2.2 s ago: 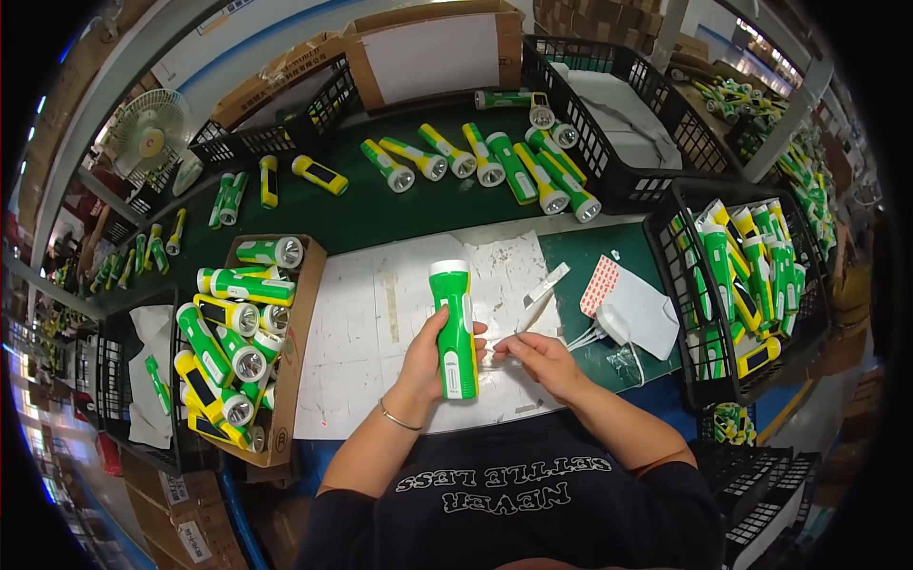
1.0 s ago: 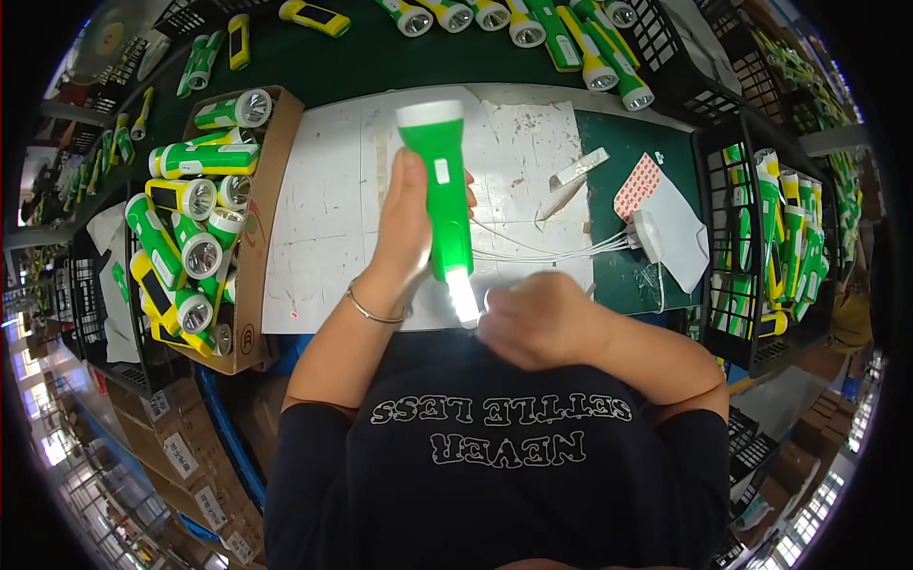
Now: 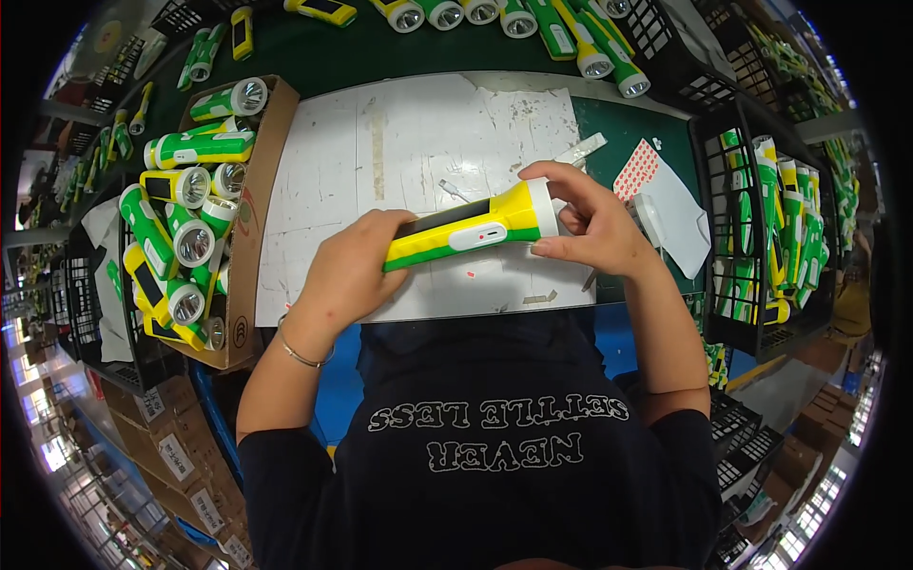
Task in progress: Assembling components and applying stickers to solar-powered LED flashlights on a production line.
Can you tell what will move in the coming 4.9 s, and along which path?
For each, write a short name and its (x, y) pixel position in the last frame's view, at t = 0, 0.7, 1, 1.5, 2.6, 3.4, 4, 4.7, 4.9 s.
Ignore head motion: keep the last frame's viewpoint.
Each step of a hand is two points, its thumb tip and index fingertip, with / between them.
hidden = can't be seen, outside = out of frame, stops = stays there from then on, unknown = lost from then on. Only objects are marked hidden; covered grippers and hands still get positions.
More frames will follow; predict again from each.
green and yellow flashlight: (471, 228) (424, 212) (422, 206) (450, 205) (401, 175) (641, 146) (769, 160) stops
green and yellow flashlight: (616, 56) (616, 56) (616, 56) (616, 56) (616, 56) (616, 56) (550, 153) (463, 206) (467, 195)
white multi-head charging cable: (588, 232) (572, 236) (582, 230) (594, 226) (616, 232) (656, 225) stops
left hand: (402, 266)/(411, 222) (435, 251)/(401, 203) (440, 244)/(405, 195) (470, 250)/(440, 194) (439, 187)/(417, 155) (486, 212)/(483, 169) (532, 203)/(524, 147) (452, 166)/(482, 192) (464, 159)/(483, 173)
right hand: (533, 257)/(521, 179) (469, 218)/(472, 204) (482, 220)/(480, 209) (494, 230)/(499, 225) (484, 256)/(498, 199) (720, 116)/(740, 116) (600, 145)/(590, 87) (532, 213)/(533, 209) (517, 231)/(522, 224)

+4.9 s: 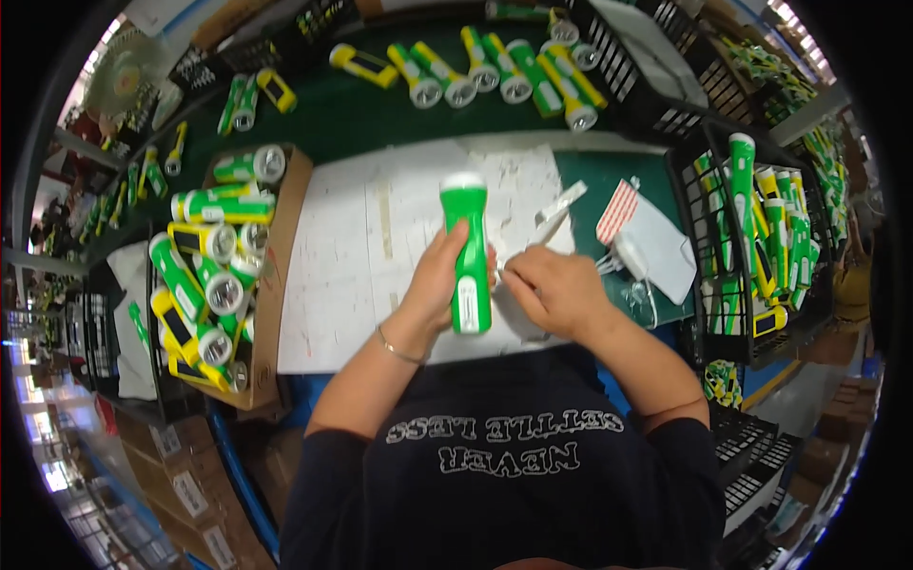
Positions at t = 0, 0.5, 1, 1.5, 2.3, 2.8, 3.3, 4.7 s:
green and yellow flashlight: (466, 254) (461, 258) (460, 260) (477, 276) (430, 268) (451, 264) (461, 249) hidden
white multi-head charging cable: (601, 265) (601, 265) (601, 265) (583, 271) (562, 278) (576, 268) (581, 270) (619, 288)
left hand: (461, 223)/(478, 233) (435, 231)/(462, 232) (466, 247)/(461, 231) (423, 313)/(428, 274) (450, 290)/(421, 248) (472, 289)/(442, 243) (472, 285)/(441, 231) (441, 250)/(454, 209)
right hand: (509, 282)/(513, 275) (492, 356)/(504, 351) (485, 281)/(525, 287) (525, 298)/(511, 231) (474, 287)/(480, 277) (495, 268)/(494, 258) (492, 265)/(498, 260) (765, 231)/(781, 239)

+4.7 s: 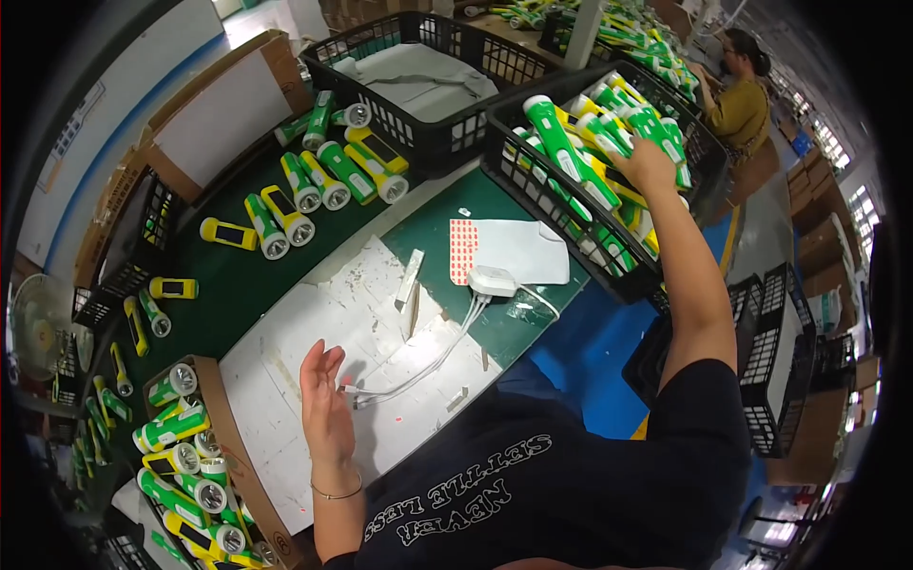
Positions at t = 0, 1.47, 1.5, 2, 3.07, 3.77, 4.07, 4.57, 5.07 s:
green and yellow flashlight: (375, 172) (371, 340) (369, 348) (372, 365) (367, 365) (387, 369) (382, 378) (371, 365) (308, 261)
left hand: (323, 387)/(321, 344) (356, 336)/(356, 319) (344, 339)/(358, 326) (335, 352)/(364, 350) (336, 364)/(340, 353) (358, 429)/(338, 403) (340, 448)/(318, 424) (321, 438)/(300, 410) (161, 437)/(82, 356)
right hand: (610, 153)/(631, 145) (348, 287)/(348, 264) (355, 287)/(350, 265) (395, 354)/(403, 352) (372, 398)/(401, 384) (409, 385)/(368, 338) (419, 381)/(373, 330) (390, 391)/(339, 326) (356, 392)/(255, 210)

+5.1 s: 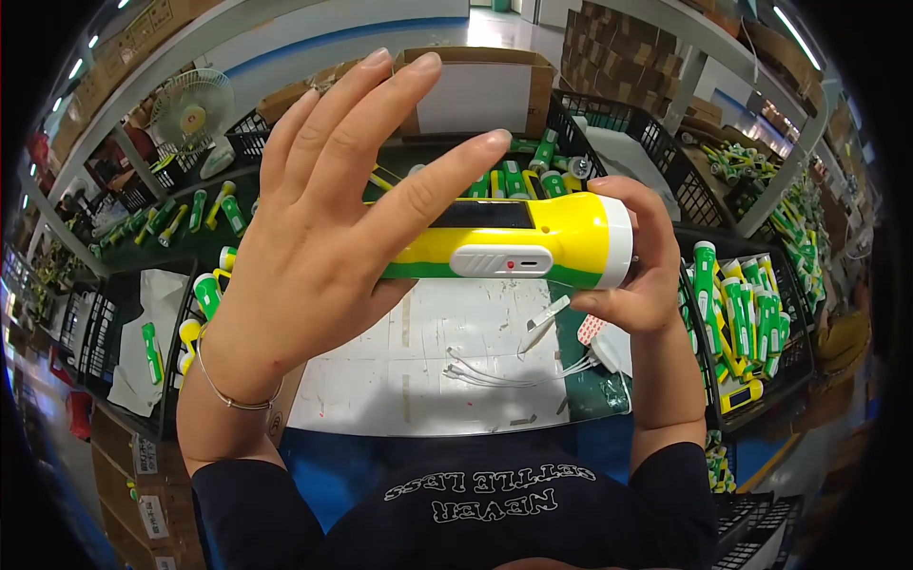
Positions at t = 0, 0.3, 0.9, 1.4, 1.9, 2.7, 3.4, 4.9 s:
green and yellow flashlight: (502, 241) (469, 254) (135, 460) hidden hidden hidden hidden hidden
green and yellow flashlight: (479, 187) (479, 187) (479, 187) (479, 187) (479, 187) (473, 335) (458, 356) (446, 335)
left hand: (381, 241)/(470, 139) (370, 303)/(415, 226) (143, 456)/(144, 460) (149, 443)/(137, 449) (304, 350)/(290, 331) (490, 348)/(476, 313) (455, 320)/(474, 333) (430, 307)/(450, 312)
right hand: (563, 312)/(594, 182) (535, 314)/(545, 189) (569, 222)/(563, 194) (514, 230)/(524, 210) (502, 221)/(498, 198) (490, 280)/(483, 288) (522, 343)/(516, 351) (462, 400)/(477, 392)

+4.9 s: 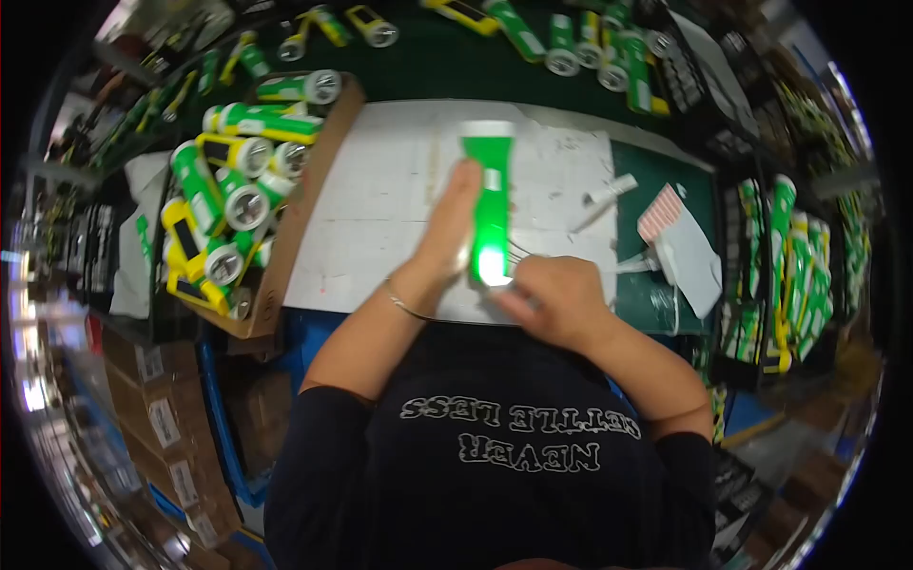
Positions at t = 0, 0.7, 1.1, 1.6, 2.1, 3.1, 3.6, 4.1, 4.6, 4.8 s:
green and yellow flashlight: (489, 202) (529, 227) (498, 233) (473, 201) (524, 206) (522, 210) (528, 203) (496, 165) (543, 208) (589, 206)
white multi-head charging cable: (622, 265) (622, 265) (622, 265) (559, 290) (563, 275) (584, 281) (582, 280) (632, 274) (590, 278) (590, 278)
left hand: (480, 166)/(503, 177) (512, 261)/(521, 208) (431, 254)/(438, 219) (471, 245)/(457, 197) (523, 251)/(503, 203) (523, 249)/(508, 193) (522, 238)/(510, 183) (504, 210)/(485, 159) (494, 253)/(498, 201) (472, 240)/(487, 178)
right hand: (503, 293)/(523, 286) (553, 251)/(547, 189) (556, 271)/(557, 196) (513, 246)/(524, 225) (543, 216)/(545, 224) (547, 234)/(550, 243) (547, 222)/(550, 233) (543, 245)/(550, 241) (619, 220)/(616, 189) (658, 237)/(680, 197)

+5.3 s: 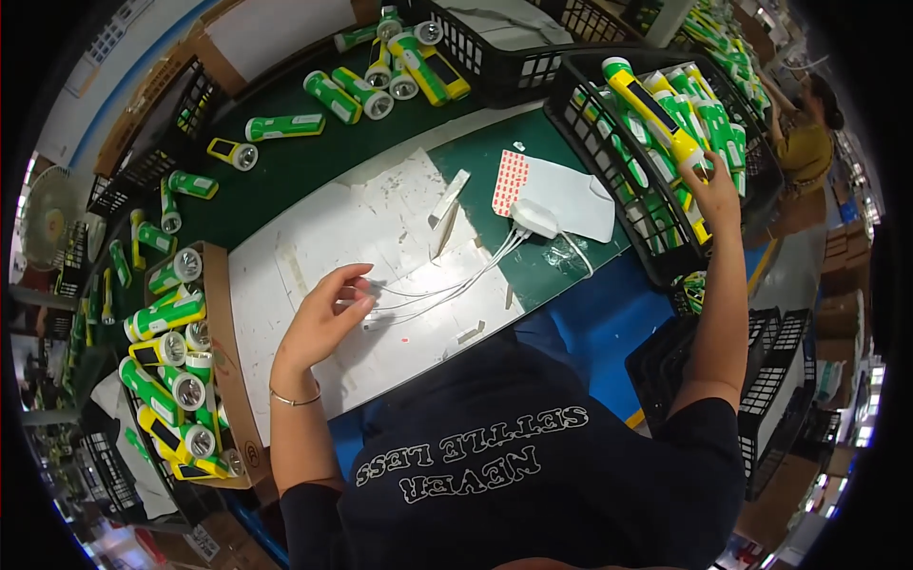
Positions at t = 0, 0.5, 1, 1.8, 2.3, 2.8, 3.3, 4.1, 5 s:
green and yellow flashlight: (419, 68) (419, 68) (395, 98) (359, 307) (376, 304) (379, 299) (322, 300) (391, 296) (357, 320)
white multi-head charging cable: (445, 294) (445, 294) (445, 294) (445, 294) (445, 294) (445, 294) (445, 294) hidden (479, 275)
left hand: (369, 306)/(366, 275) (378, 318)/(377, 288) (319, 265)/(343, 247) (320, 279)/(362, 280) (352, 273)/(384, 277) (347, 276)/(372, 267) (313, 277)/(317, 266) (395, 320)/(376, 281) (383, 326)/(355, 290)
right hand: (683, 165)/(708, 150) (448, 122)/(448, 93) (394, 137)/(392, 126) (414, 327)/(405, 326) (436, 308)/(433, 319) (414, 340)/(428, 332) (400, 246)/(440, 251) (428, 300)/(399, 246) (389, 312)/(392, 298)

